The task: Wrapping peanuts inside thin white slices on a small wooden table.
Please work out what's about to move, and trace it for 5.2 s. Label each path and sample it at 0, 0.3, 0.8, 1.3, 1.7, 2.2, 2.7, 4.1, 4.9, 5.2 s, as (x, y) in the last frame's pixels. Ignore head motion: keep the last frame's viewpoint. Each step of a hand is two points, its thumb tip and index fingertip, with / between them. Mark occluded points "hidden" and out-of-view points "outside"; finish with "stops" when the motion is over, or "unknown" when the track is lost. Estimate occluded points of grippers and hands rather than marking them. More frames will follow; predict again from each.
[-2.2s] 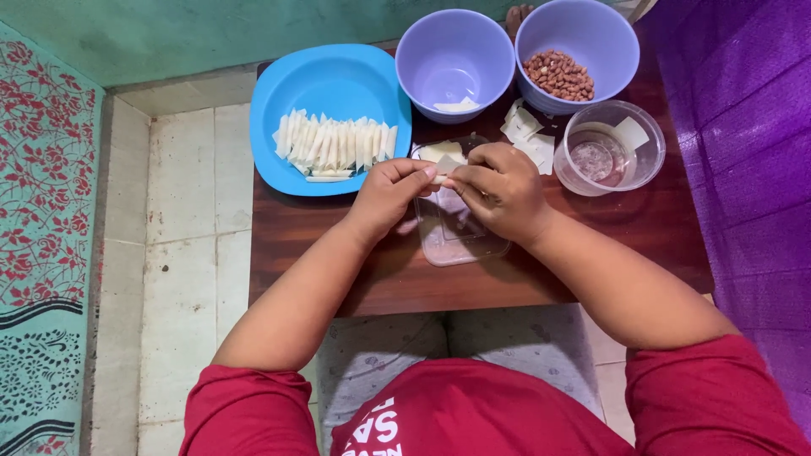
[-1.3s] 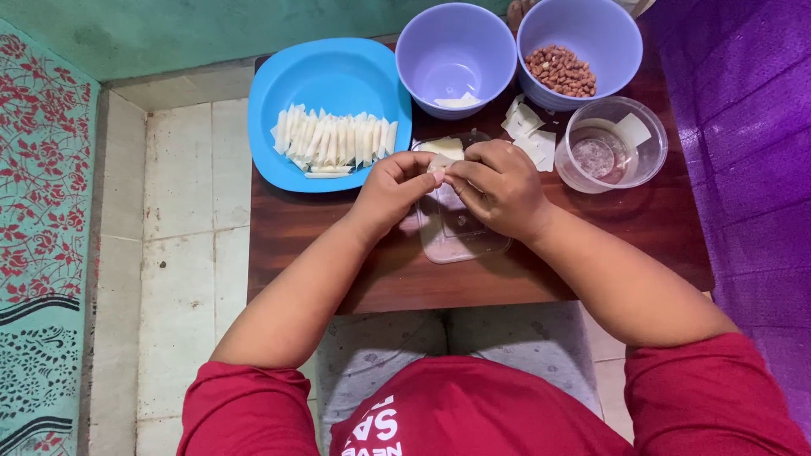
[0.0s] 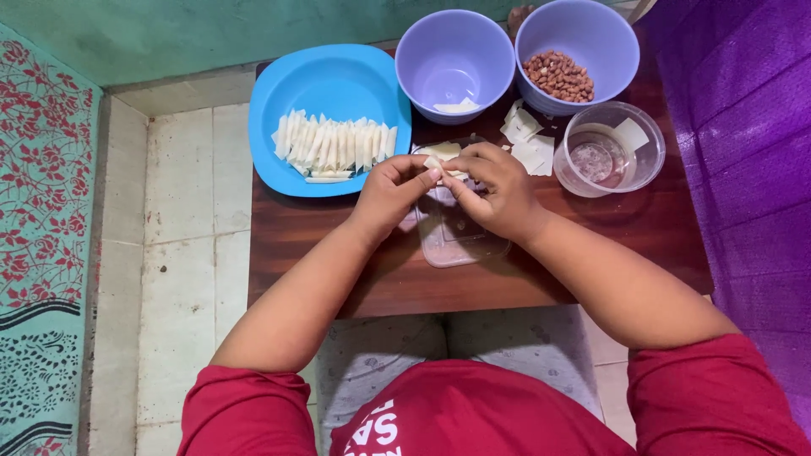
left hand: (439, 173)/(440, 162) (439, 169)/(437, 159) (435, 167)/(435, 157) (443, 180)/(445, 161) (443, 173)/(443, 163) (435, 172)/(438, 168) (436, 171)/(439, 166) (441, 172)/(438, 166) (448, 191)/(448, 173) (440, 183)/(438, 170)
right hand: (442, 174)/(441, 166) (441, 182)/(440, 167) (457, 166)/(453, 157) (447, 177)/(448, 170) (447, 176)/(449, 175) (524, 137)/(537, 101) (543, 155)/(560, 102) (451, 190)/(442, 162) (450, 186)/(447, 181) (455, 178)/(461, 149)

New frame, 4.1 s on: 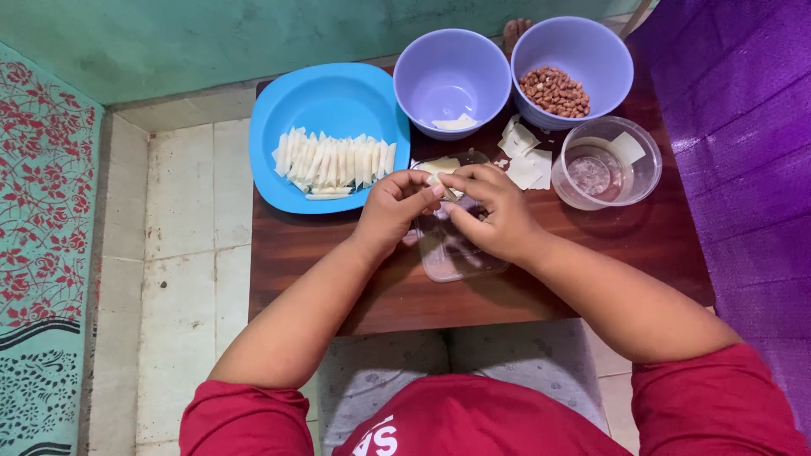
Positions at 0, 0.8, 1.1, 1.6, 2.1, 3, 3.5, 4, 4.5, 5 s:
thin white wrapper slice: (436, 185) (440, 197) (448, 188) (450, 186) (447, 184) hidden hidden hidden (330, 191) (330, 191)
left hand: (439, 188)/(436, 182) (446, 206)/(446, 189) (439, 199)/(436, 185) (445, 200)/(443, 177) (445, 196)/(442, 181) (356, 171)/(351, 168) (349, 178)/(347, 180) (377, 159)/(381, 159) (446, 209)/(443, 201) (434, 197)/(433, 194)
right hand: (450, 205)/(440, 178) (449, 201)/(445, 197) (453, 194)/(459, 164) (445, 195)/(445, 182) (453, 186)/(464, 171) (451, 194)/(450, 186) (451, 194)/(449, 185) (462, 179)/(460, 171) (457, 185)/(458, 180) (453, 184)/(455, 176)

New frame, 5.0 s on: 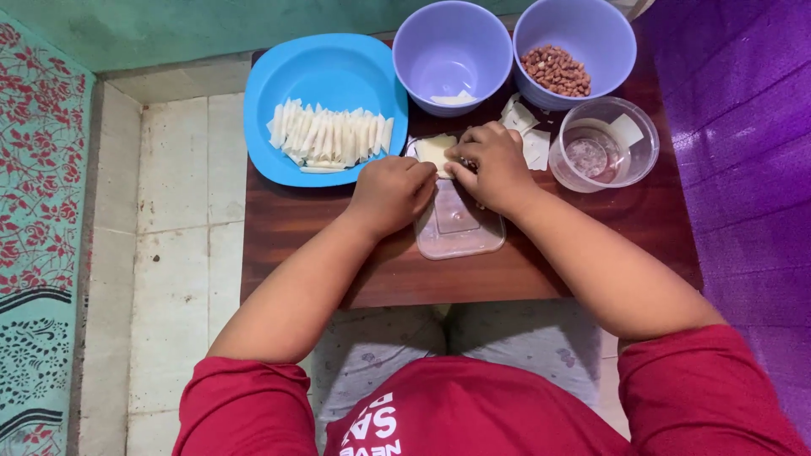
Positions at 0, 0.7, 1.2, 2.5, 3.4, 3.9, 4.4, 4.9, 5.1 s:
thin white wrapper slice: (435, 153) (436, 155) (440, 184) (440, 164) (430, 154) stops
left hand: (430, 176)/(429, 174) (421, 169)/(422, 161) (439, 174)/(440, 171) (434, 175)/(438, 161) (420, 157)/(419, 146) stops
right hand: (450, 165)/(452, 157) (444, 170)/(448, 165) (443, 179)/(446, 172) (481, 164)/(477, 162) (495, 166)/(495, 167) (494, 168)/(488, 168) (496, 200)/(497, 195) (485, 204)/(485, 198) (488, 190)/(493, 182)

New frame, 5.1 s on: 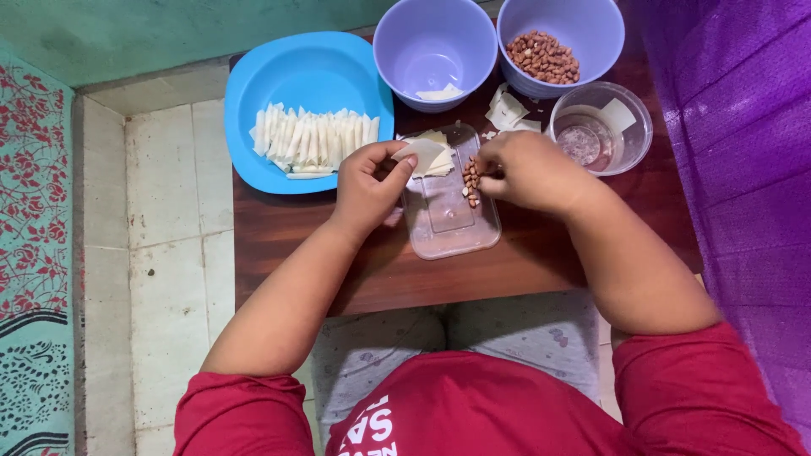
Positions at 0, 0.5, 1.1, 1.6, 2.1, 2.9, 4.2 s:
left hand: (409, 157)/(410, 148) (411, 159)/(413, 150) (416, 163)/(420, 157) (429, 171)/(425, 155) (429, 169)/(426, 153) (431, 172)/(428, 163) (426, 170)/(427, 163)
right hand: (481, 184)/(485, 175) (463, 214)/(461, 207) (442, 188)/(444, 176) (435, 178)/(438, 168) (433, 175)/(433, 170) (435, 172)/(438, 171) (428, 175)/(433, 173)

